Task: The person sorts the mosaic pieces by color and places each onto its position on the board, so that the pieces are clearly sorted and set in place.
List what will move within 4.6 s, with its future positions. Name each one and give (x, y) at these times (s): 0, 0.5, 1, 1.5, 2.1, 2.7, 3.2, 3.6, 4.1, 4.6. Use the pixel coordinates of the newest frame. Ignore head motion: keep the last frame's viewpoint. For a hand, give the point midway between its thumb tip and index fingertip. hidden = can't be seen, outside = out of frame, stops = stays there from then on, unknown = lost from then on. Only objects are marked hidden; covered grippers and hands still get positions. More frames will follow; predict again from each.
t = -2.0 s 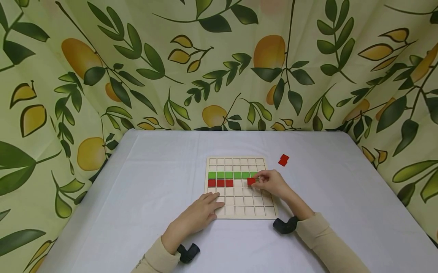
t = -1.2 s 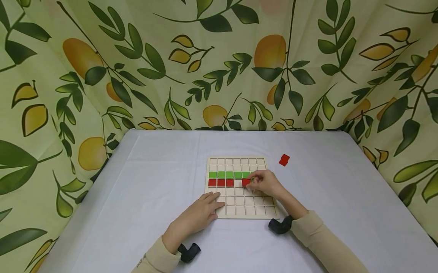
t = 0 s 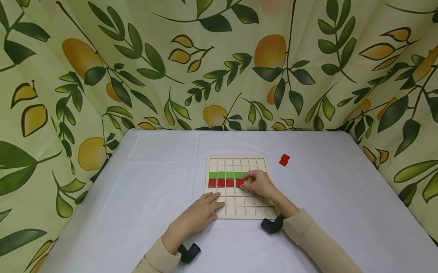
right hand: (243, 185) (242, 185) (242, 184) (242, 184) (248, 182) (256, 179) (263, 177) (267, 174) (272, 172) (279, 170)

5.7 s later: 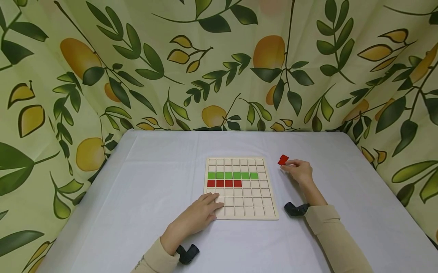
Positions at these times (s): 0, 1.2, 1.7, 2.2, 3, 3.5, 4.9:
red square mosaic tile: (281, 162) (282, 162) (282, 163) (281, 164) (276, 168) (273, 170) (266, 174)
right hand: (288, 166) (289, 165) (289, 166) (288, 167) (282, 170) (280, 172) (272, 177)

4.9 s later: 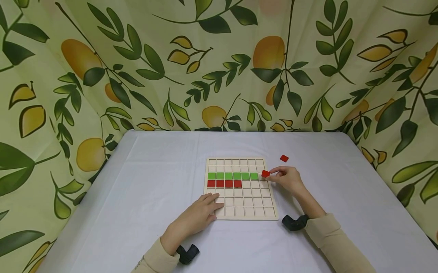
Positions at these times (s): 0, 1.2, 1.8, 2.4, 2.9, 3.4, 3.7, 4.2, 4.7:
red square mosaic tile: (266, 174) (258, 180) (254, 182) (250, 183) (248, 183) stops
right hand: (272, 177) (263, 182) (259, 184) (255, 185) stops

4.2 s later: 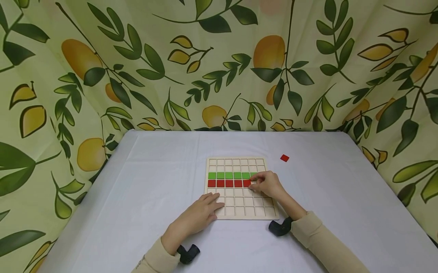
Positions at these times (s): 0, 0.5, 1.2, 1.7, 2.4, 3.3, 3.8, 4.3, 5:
right hand: (252, 185) (253, 184) (261, 179) (266, 175) (277, 170) (291, 162) stops

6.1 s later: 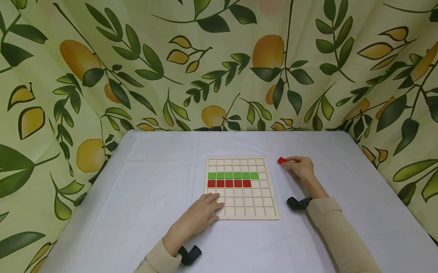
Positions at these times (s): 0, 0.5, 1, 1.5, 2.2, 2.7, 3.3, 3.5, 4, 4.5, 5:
red square mosaic tile: (281, 161) (278, 164) (274, 166) (270, 169) (269, 173) (266, 177) (263, 179) (262, 180) (260, 181) stops
right hand: (289, 163) (284, 166) (280, 168) (277, 172) (275, 176) (272, 180) (269, 182) (267, 182) (266, 183) stops

